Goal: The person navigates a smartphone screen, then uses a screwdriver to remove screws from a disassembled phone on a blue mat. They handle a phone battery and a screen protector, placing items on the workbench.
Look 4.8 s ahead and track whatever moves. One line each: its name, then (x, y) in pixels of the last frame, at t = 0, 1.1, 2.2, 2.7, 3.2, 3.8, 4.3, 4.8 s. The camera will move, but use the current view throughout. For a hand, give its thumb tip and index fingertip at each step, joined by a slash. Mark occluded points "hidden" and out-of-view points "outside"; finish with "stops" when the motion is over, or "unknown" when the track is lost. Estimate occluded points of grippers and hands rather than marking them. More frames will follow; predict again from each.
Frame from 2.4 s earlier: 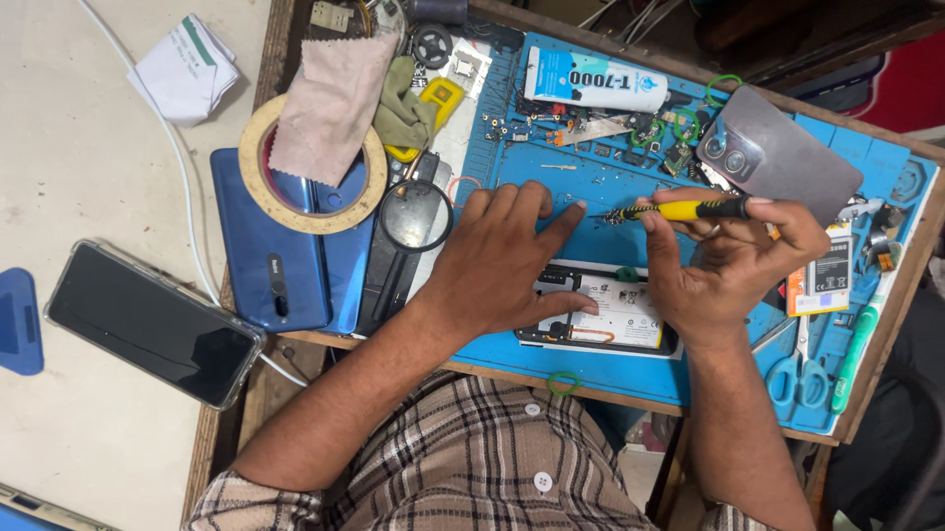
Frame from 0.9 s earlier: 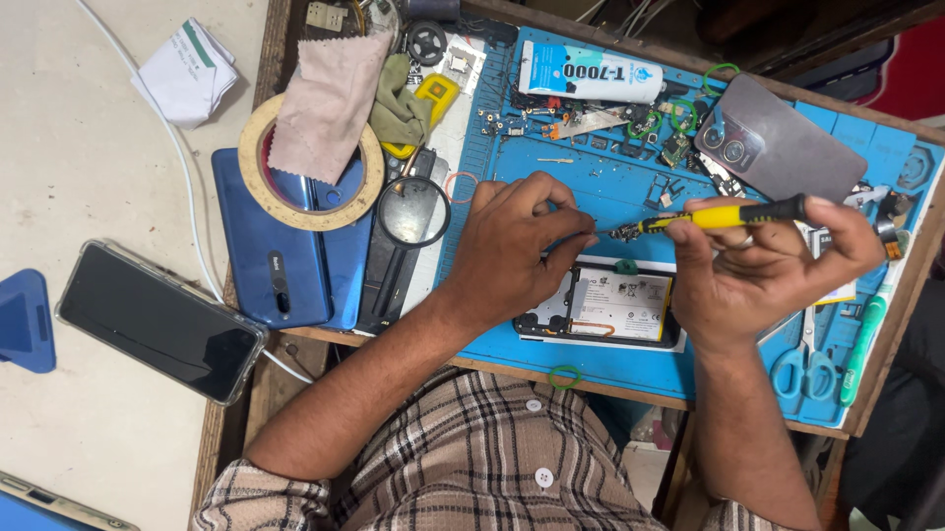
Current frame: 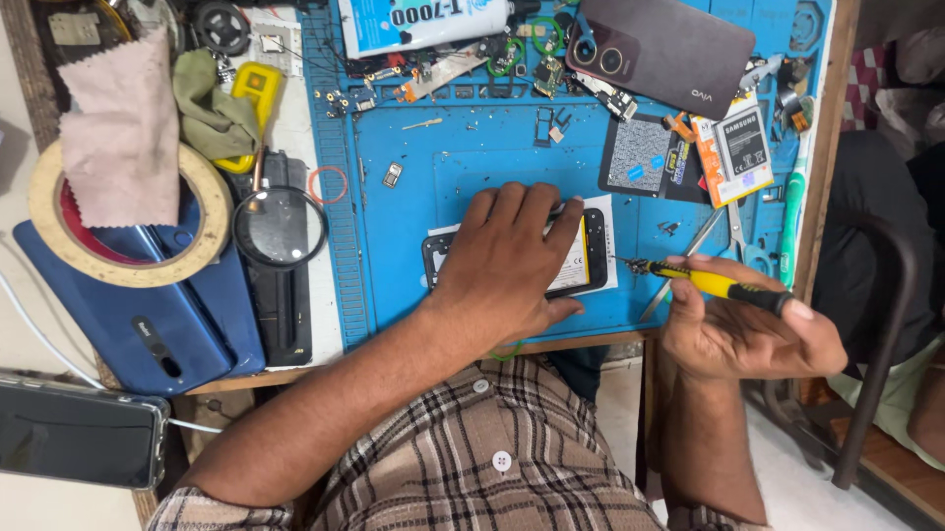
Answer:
yellow and black screwdriver: (706, 282) (684, 275) (690, 294) (690, 292) (700, 292) (714, 255) (712, 249) (668, 301)
left hand: (570, 313)/(568, 202) (585, 296)/(570, 210) (587, 295)/(569, 209) (587, 298)/(570, 208) (585, 296)/(569, 205) stops
right hand: (684, 280)/(788, 307) (657, 277)/(755, 296) (671, 291)/(763, 313) (672, 288)/(768, 307) (684, 284)/(792, 302) (696, 242)/(789, 241) (692, 240)/(788, 235) (643, 320)/(735, 325)

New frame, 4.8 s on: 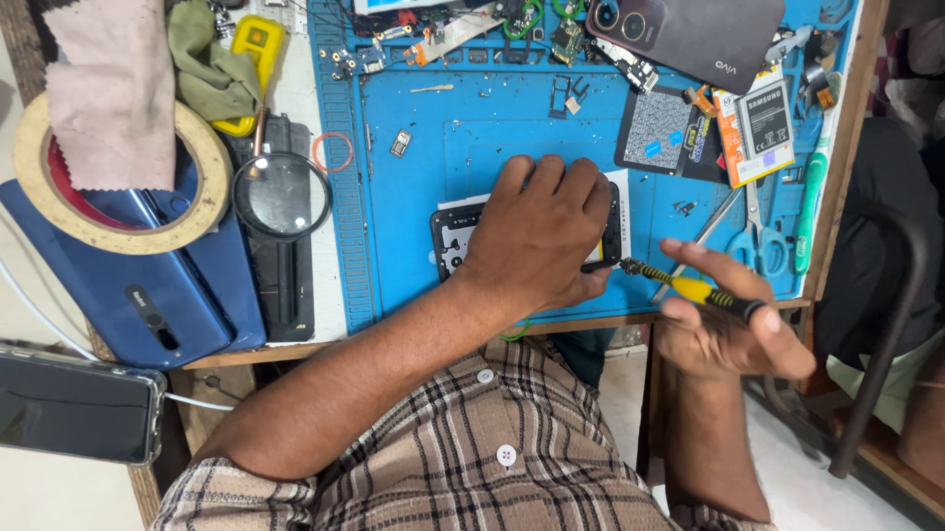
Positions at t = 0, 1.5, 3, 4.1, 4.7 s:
yellow and black screwdriver: (688, 288) (677, 292) (689, 293) (679, 285) (690, 262)
left hand: (600, 274)/(586, 196) (586, 276)/(578, 198) (593, 264)/(584, 179) (589, 269)/(581, 183) (605, 268)/(605, 184)
right hand: (660, 307)/(759, 313) (647, 304)/(730, 307) (670, 301)/(759, 308) (666, 289)/(755, 297) (671, 259)/(746, 272)

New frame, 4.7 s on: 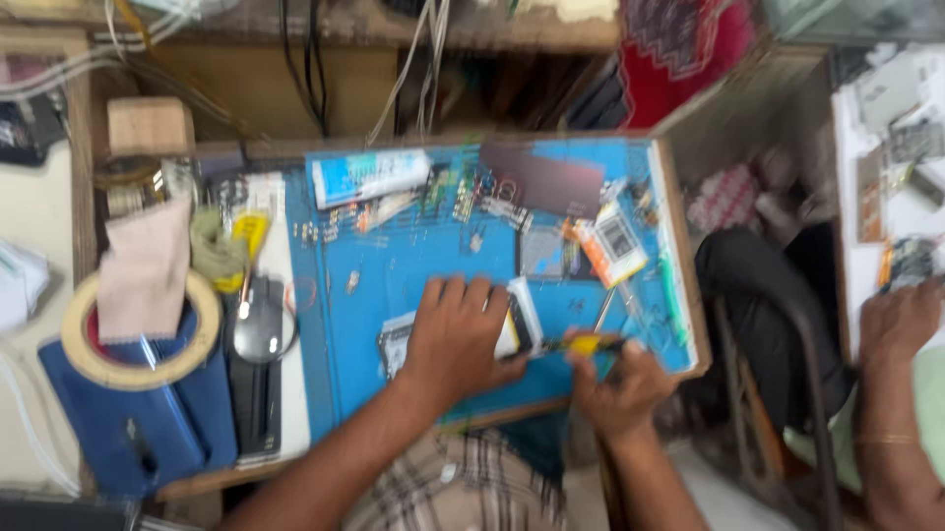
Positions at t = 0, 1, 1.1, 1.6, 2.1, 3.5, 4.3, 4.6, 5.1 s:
yellow and black screwdriver: (583, 344) (590, 339) (588, 340) (574, 345) (575, 343) (579, 332) (563, 333) (570, 330) (572, 334)
left hand: (521, 360)/(498, 295) (524, 357)/(495, 301) (524, 356)/(494, 301) (525, 355)/(493, 313) stops
right hand: (572, 345)/(621, 341) (580, 348)/(636, 338) (580, 348)/(637, 338) (567, 364)/(619, 344) (576, 357)/(621, 340) (574, 347)/(624, 329) (563, 357)/(604, 328) (565, 355)/(613, 331) (565, 355)/(614, 334)

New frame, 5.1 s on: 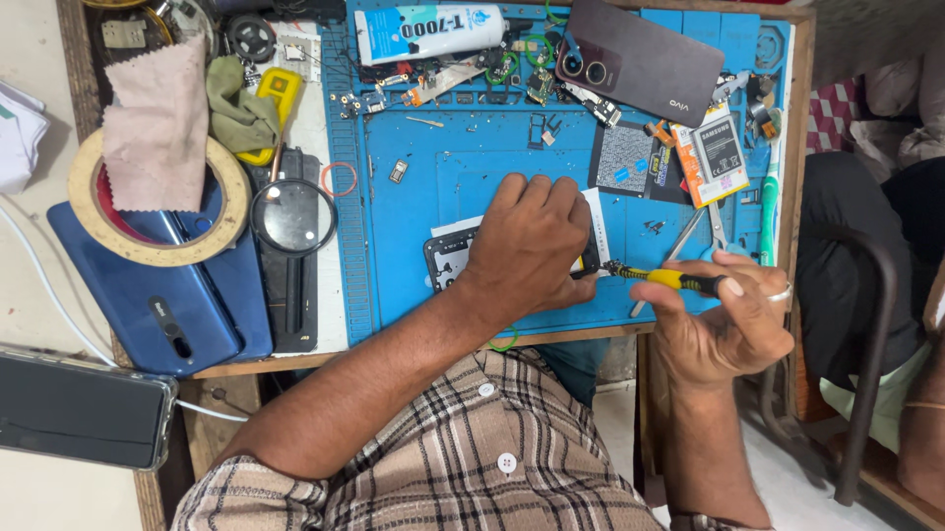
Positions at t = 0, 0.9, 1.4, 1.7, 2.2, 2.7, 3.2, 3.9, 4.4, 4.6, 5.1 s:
yellow and black screwdriver: (663, 277) (669, 271) (664, 273) (668, 270) (671, 271) (674, 272) (674, 272) (681, 279) (677, 277) (780, 276) (763, 270)
left hand: (591, 277)/(557, 233) (594, 281)/(559, 228) (594, 278)/(560, 230) (591, 279)/(561, 228) (592, 279)/(562, 227) (594, 278)/(561, 223) (595, 276)/(561, 225) (597, 282)/(566, 230) (594, 287)/(568, 224) (592, 285)/(571, 211) (604, 268)/(575, 208)
right hand: (644, 298)/(724, 291) (655, 290)/(736, 287) (657, 289)/(735, 293) (662, 281)/(737, 288) (671, 286)/(742, 289) (670, 280)/(751, 287) (666, 287)/(750, 290) (666, 289)/(752, 297) (673, 290)/(760, 288) (774, 282)/(856, 291) (771, 278)/(843, 281)

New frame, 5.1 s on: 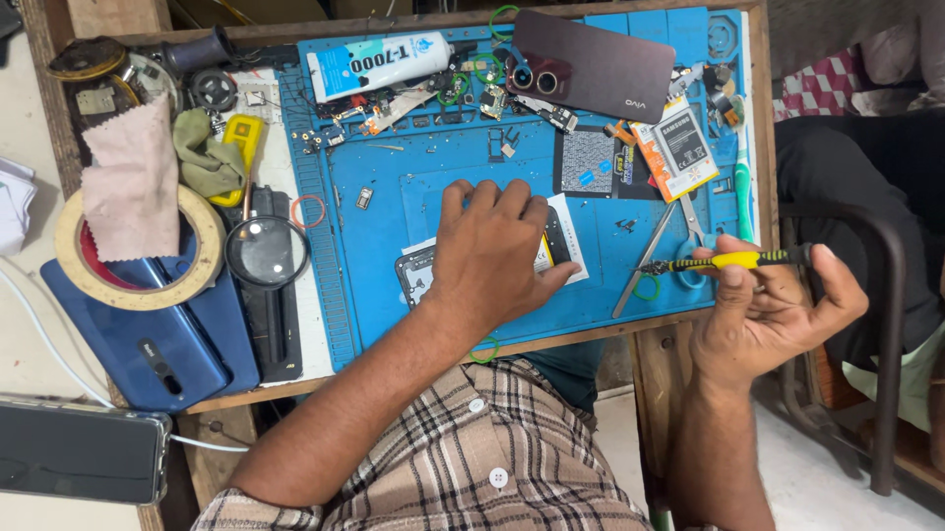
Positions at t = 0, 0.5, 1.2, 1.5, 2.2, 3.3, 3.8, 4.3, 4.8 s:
yellow and black screwdriver: (729, 260) (661, 245) (626, 241) (626, 242) (619, 243) stops
left hand: (570, 273)/(535, 218) (568, 310)/(536, 202) (557, 290)/(534, 223) (556, 288)/(529, 225) (557, 292)/(529, 229) (563, 283)/(527, 235) stops
right hand: (736, 267)/(810, 263) (663, 261)/(736, 250) (623, 255)/(689, 243) (621, 254)/(691, 242) (618, 256)/(677, 244) (593, 258)/(674, 245) (605, 245)/(678, 245) (598, 259)/(678, 246) (602, 253)/(669, 250)

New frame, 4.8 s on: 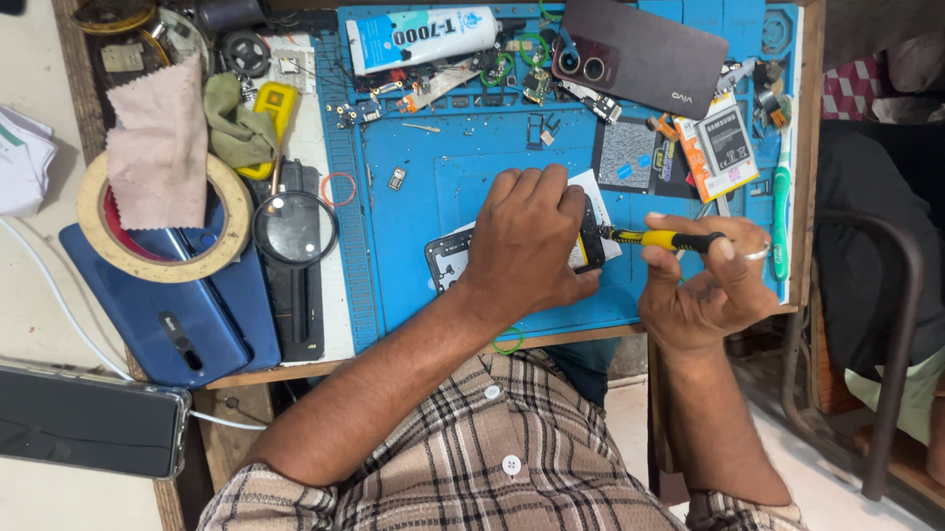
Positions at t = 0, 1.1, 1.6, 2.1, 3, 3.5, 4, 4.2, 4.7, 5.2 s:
yellow and black screwdriver: (657, 237) (665, 236) (796, 213) (797, 219) (802, 213) (870, 203) (727, 208) (717, 228) (632, 330) (632, 330)
disassembled black phone: (514, 249) (517, 249) (512, 242) (515, 241) (528, 233) (534, 244) (527, 252) (543, 249) (556, 200) (508, 163)
left hand: (594, 272)/(564, 221) (592, 272)/(566, 220) (590, 272)/(566, 209) (607, 260)/(578, 184) (564, 274)/(552, 173) (522, 301)/(497, 207) (520, 306)/(496, 210) (527, 319)/(500, 225) (330, 138)/(506, 219) (380, 115)/(557, 116)
right hand: (642, 247)/(722, 250) (638, 252)/(728, 254) (785, 223)/(888, 222) (779, 229)/(862, 225) (787, 233)/(875, 231) (851, 237)/(916, 229) (667, 233)/(696, 171) (643, 239)/(678, 159) (620, 244)/(620, 202) (551, 253)/(535, 205)

